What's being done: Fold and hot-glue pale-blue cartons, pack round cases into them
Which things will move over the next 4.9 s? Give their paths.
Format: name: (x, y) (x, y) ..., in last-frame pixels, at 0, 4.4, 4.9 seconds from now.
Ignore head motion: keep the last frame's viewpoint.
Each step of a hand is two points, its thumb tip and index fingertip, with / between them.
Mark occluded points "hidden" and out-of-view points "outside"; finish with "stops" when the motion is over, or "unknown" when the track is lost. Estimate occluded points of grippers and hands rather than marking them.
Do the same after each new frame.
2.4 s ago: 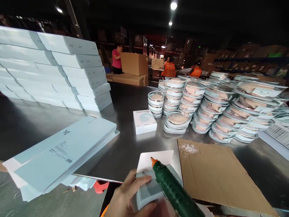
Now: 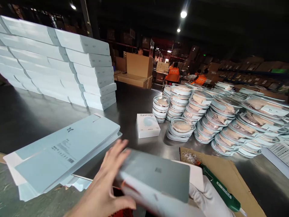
pale-blue carton: (156, 182) (156, 163) (154, 161)
left hand: (134, 190)/(130, 152) (145, 171)/(149, 154) (146, 171)/(150, 163)
right hand: (180, 189)/(178, 188) (186, 173)/(195, 142) (168, 173)/(161, 162)

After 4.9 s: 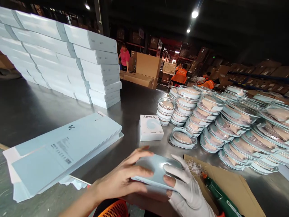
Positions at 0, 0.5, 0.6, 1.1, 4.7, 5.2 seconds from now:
green hot glue gun: (221, 198) (221, 198) (221, 198) (221, 198) (206, 214) (221, 211)
pale-blue carton: (156, 175) (187, 153) (190, 141) (144, 117) (146, 121) (146, 121)
pale-blue carton: (65, 148) (65, 148) (65, 148) (65, 148) (156, 197) hidden
pale-blue printed carton: (151, 128) (151, 128) (151, 127) (140, 134) (141, 137) (141, 137)
left hand: (146, 188)/(152, 178) (142, 138)/(144, 130) (148, 135)/(147, 128) (136, 135)/(136, 129) (150, 210)/(150, 187) unknown
right hand: (171, 190)/(164, 179) (188, 169)/(185, 157) (193, 159)/(192, 147) (148, 130)/(150, 117) (211, 213)/(208, 195) unknown

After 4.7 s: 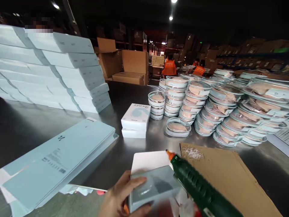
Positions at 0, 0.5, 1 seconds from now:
green hot glue gun: (199, 188) (213, 183) (225, 178)

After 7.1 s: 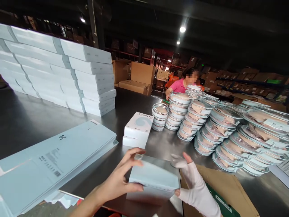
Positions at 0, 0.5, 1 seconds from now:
pale-blue carton: (154, 180) (152, 175) (158, 135)
left hand: (143, 186)/(145, 164) (142, 182)/(146, 173) (109, 149)/(109, 142)
right hand: (175, 187)/(179, 152) (167, 186)/(167, 168) (154, 159)/(164, 140)

